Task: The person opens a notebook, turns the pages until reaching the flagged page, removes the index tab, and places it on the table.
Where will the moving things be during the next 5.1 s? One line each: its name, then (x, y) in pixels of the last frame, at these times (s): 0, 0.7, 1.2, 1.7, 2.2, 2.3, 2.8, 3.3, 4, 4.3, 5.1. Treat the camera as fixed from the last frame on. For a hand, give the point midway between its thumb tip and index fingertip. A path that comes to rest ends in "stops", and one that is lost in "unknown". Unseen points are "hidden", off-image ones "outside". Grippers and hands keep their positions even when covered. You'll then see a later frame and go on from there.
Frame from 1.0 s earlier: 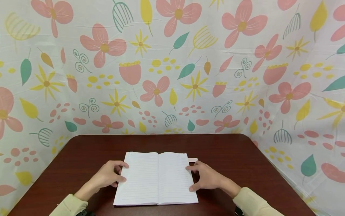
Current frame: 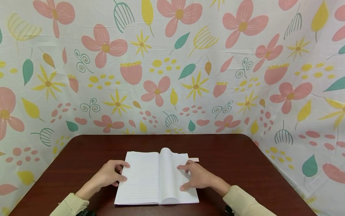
right hand: (184, 178) (176, 178) (171, 177) (166, 174) (163, 173) (162, 173) (161, 173) (161, 175) (159, 179) stops

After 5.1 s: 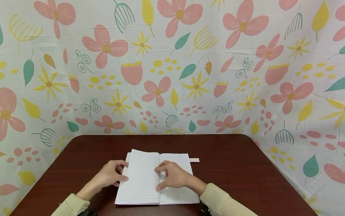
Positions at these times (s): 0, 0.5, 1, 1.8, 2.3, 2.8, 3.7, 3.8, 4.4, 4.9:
right hand: (161, 179) (178, 176) (194, 178) (192, 179) (190, 181) (187, 181) (175, 174) (173, 175) (182, 176) (188, 180)

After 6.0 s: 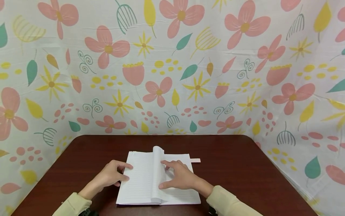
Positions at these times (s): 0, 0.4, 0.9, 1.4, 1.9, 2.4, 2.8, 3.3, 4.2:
right hand: (166, 173) (163, 174) (163, 174) (163, 172) (161, 174) (160, 183) (160, 181) (159, 183) (178, 179)

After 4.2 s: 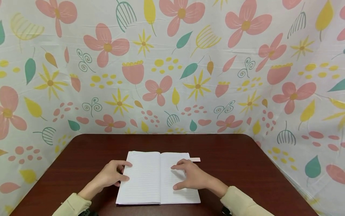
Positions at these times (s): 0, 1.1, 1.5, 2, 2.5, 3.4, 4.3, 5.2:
right hand: (178, 178) (194, 180) (191, 180) (183, 181) (175, 181) (166, 176) (163, 183) (163, 183)

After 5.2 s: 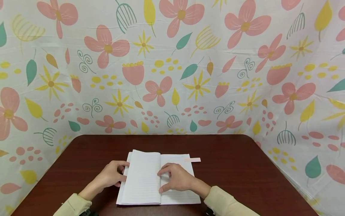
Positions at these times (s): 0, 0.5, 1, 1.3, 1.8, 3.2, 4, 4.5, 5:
pale pink index tab: (193, 160) (193, 160) (193, 160) (193, 160) (193, 160) (190, 159) (191, 160) (203, 157) (204, 158)
left hand: (136, 172) (135, 172) (133, 172) (138, 169) (165, 172) (168, 183) stops
right hand: (163, 183) (164, 183) (173, 177) (188, 165) (196, 158) (194, 159) (196, 160) (210, 157) (210, 158)

